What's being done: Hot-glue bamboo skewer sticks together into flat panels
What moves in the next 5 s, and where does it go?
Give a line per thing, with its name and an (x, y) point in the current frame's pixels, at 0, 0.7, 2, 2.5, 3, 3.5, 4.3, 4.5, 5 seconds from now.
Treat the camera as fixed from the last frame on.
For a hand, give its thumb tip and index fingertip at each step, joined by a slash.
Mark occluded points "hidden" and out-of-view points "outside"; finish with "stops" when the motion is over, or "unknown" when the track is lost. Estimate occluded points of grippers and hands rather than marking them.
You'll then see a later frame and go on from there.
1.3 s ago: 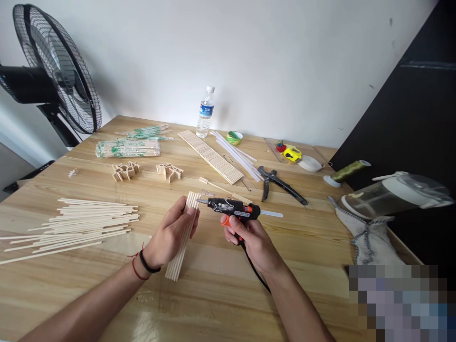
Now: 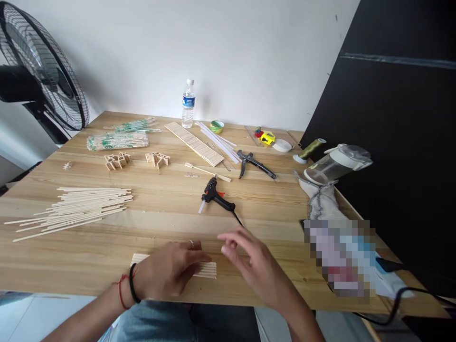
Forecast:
narrow panel of glued bamboo skewers: (174, 266) (176, 266) (175, 264) (175, 263) (175, 265) (176, 265) (176, 265) (173, 260) (171, 256)
single bamboo skewer: (57, 230) (57, 230) (57, 230) (57, 230) (57, 230) (57, 230) (70, 229) (73, 242) (170, 272)
left hand: (199, 264)/(215, 266) (141, 263)/(150, 253) (130, 266)/(138, 261) (130, 264)/(138, 262) (129, 267)/(138, 262) (91, 237)/(96, 234) (69, 225)/(67, 232) (82, 240)/(87, 243) (178, 269)/(186, 278)
right hand: (223, 245)/(217, 239) (219, 273)/(211, 258) (219, 269)/(211, 264) (220, 268)/(212, 263) (219, 271)/(212, 264) (218, 270)/(211, 263) (217, 263)/(209, 259) (215, 257)/(207, 254) (210, 253)/(203, 250)

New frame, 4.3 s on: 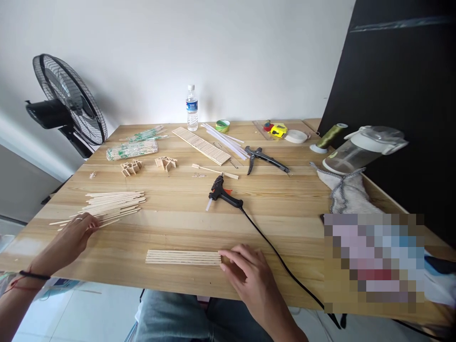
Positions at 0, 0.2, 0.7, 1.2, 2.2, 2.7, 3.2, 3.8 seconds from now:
black hot glue gun: (219, 191) (219, 191) (219, 191) (219, 191) (218, 191) (228, 235) (180, 266) (171, 268)
narrow panel of glued bamboo skewers: (184, 257) (182, 254) (180, 250) (179, 251) (180, 247) (179, 241) (175, 238) (174, 238)
single bamboo skewer: (96, 228) (98, 238) (181, 266) stops
left hand: (95, 224)/(94, 230) (105, 236)/(109, 240) (187, 263)/(195, 271) (140, 255)/(144, 245) (146, 255)/(155, 247) (148, 251)/(154, 252) stops
right hand: (226, 259)/(218, 255) (224, 253)/(216, 250) (219, 249)/(212, 246) (220, 248)/(213, 245) (230, 203)/(225, 190) (221, 237)/(227, 250) (177, 272)/(180, 281) (170, 274)/(173, 282)

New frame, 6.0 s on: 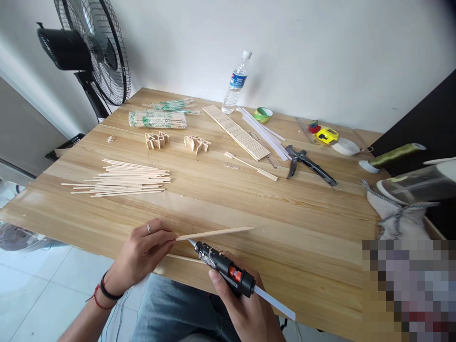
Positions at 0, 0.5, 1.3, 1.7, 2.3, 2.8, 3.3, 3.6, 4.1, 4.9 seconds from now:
black hot glue gun: (227, 270) (235, 268) (245, 268) (248, 267) (251, 271) (249, 270) (250, 269) (252, 268) (259, 267) (267, 266)
right hand: (212, 268)/(215, 282) (221, 266)/(224, 284) (230, 265)/(230, 282) (233, 263)/(234, 282) (234, 266)/(238, 285) (234, 265)/(235, 281) (234, 265)/(236, 282) (236, 263)/(238, 282) (244, 262)/(243, 279) (251, 262)/(240, 262)

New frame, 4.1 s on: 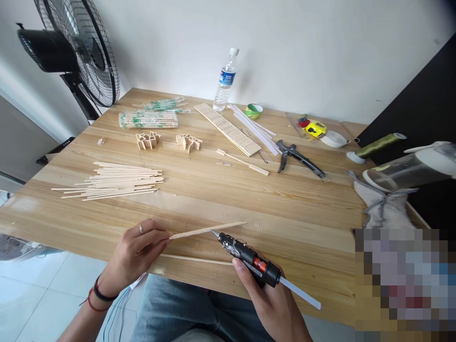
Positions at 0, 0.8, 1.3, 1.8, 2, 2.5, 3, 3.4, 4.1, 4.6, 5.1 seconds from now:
black hot glue gun: (251, 260) (259, 259) (263, 258) (266, 258) (267, 258) (268, 258) (268, 258) (269, 258) (278, 258) (284, 257) (287, 256)
right hand: (236, 256)/(236, 273) (243, 255)/(234, 257) (247, 255)/(238, 260) (249, 255)/(241, 260) (250, 255)/(243, 263) (252, 255)/(246, 263) (252, 254)/(243, 254) (252, 254)/(243, 254) (261, 252)/(251, 255) (265, 252)/(262, 266) (270, 250)/(260, 253)

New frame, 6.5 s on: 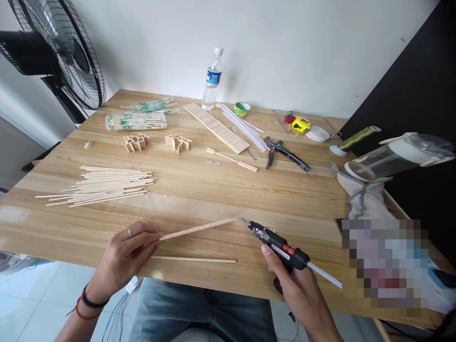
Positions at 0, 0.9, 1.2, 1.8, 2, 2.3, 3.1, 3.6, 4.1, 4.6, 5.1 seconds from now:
black hot glue gun: (279, 247) (275, 235) stops
narrow panel of glued bamboo skewers: (196, 229) (193, 236) stops
single bamboo skewer: (194, 259) (194, 259) (194, 258) (194, 257) (194, 264) (195, 270) (191, 250) (192, 245) stops
left hand: (155, 238)/(163, 241) (149, 238)/(158, 239) (144, 240)/(153, 241) (145, 239)/(156, 239) (146, 240)/(156, 240) (146, 242)/(154, 243) (159, 257)/(162, 238) (157, 244)/(162, 237) (158, 242)/(162, 238) (158, 243)/(162, 240) (164, 243)/(164, 237)
right hand: (267, 243)/(264, 251) (243, 263)/(239, 258) (234, 254)/(230, 263) (231, 248)/(236, 256) (230, 248)/(235, 250) (230, 252)/(237, 258) (215, 246)/(221, 260) (223, 244)/(225, 246) (230, 239)/(222, 234) (230, 238)/(223, 234) (221, 239)/(215, 236)

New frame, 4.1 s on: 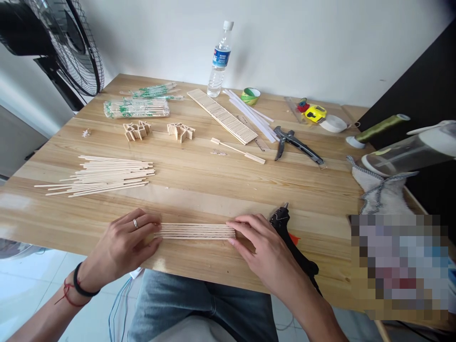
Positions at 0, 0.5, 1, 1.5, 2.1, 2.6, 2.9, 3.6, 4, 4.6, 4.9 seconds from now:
left hand: (159, 235)/(162, 231) (158, 236)/(162, 233) (164, 236)/(165, 230) (184, 232)/(186, 231) (180, 235)/(184, 226) (179, 235)/(178, 247) (177, 237)/(179, 248) (178, 229)/(180, 243) (174, 228)/(176, 242) (170, 229)/(174, 240) (170, 229)/(174, 240)
right hand: (233, 233)/(225, 228) (233, 232)/(226, 228) (223, 233)/(218, 230) (217, 233)/(210, 228) (211, 240)/(208, 232) (213, 237)/(213, 248) (213, 237)/(208, 244) (214, 232)/(209, 235) (215, 230)/(211, 234) (217, 227)/(212, 233) (241, 226)/(243, 242)

